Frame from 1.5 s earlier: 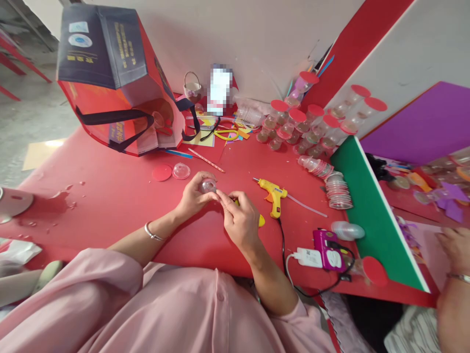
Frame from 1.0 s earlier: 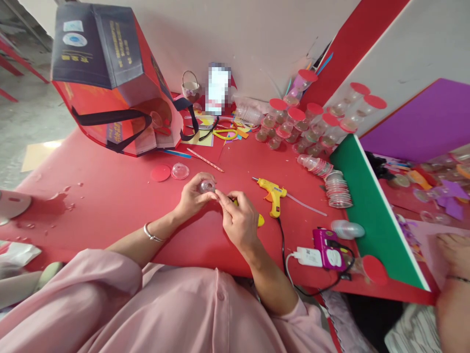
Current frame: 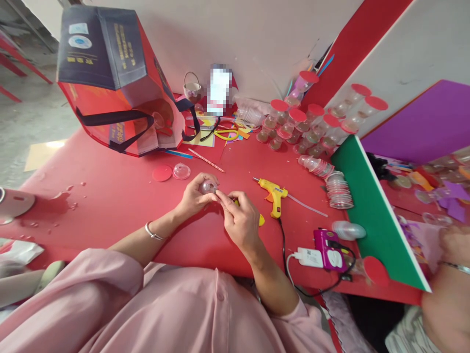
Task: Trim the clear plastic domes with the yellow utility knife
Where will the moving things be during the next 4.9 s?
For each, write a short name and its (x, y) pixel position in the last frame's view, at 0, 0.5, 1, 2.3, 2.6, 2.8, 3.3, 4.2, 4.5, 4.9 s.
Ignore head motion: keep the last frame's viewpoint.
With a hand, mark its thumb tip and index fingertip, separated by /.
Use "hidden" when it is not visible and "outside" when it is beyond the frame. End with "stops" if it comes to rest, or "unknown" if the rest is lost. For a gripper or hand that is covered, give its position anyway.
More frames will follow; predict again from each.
left hand: (219, 198)/(214, 185) (220, 198)/(217, 181) (215, 185)/(215, 187) (217, 190)/(216, 176) (218, 194)/(218, 173) (218, 196)/(219, 172) (218, 197)/(220, 173) (219, 197)/(218, 179) (220, 196)/(217, 181) (220, 196)/(217, 185)

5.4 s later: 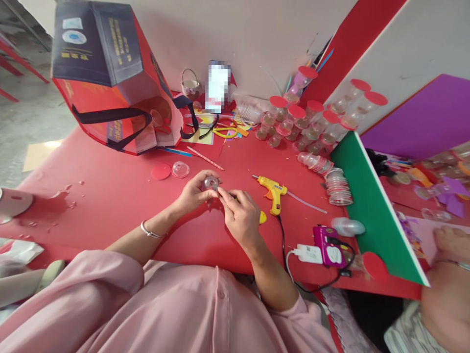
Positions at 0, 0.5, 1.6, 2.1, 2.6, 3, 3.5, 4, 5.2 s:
yellow utility knife: (239, 201) (240, 201) (240, 201) (239, 201) (239, 203) (231, 196) (231, 199) (239, 200) (239, 201)
left hand: (218, 194)/(216, 179) (217, 194)/(217, 179) (217, 194)/(217, 184) (217, 195)/(216, 181) (212, 180)/(212, 175) (216, 189)/(219, 172) stops

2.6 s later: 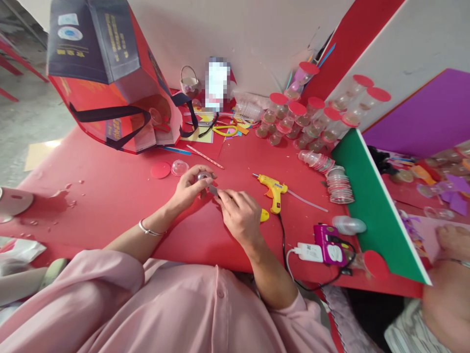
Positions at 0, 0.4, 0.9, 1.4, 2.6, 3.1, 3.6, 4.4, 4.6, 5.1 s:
yellow utility knife: (239, 202) (230, 194) (231, 197) (239, 199) stops
left hand: (211, 178)/(211, 174) (215, 188)/(218, 170) (218, 191)/(216, 174) (219, 188)/(213, 172) (216, 191)/(216, 172) stops

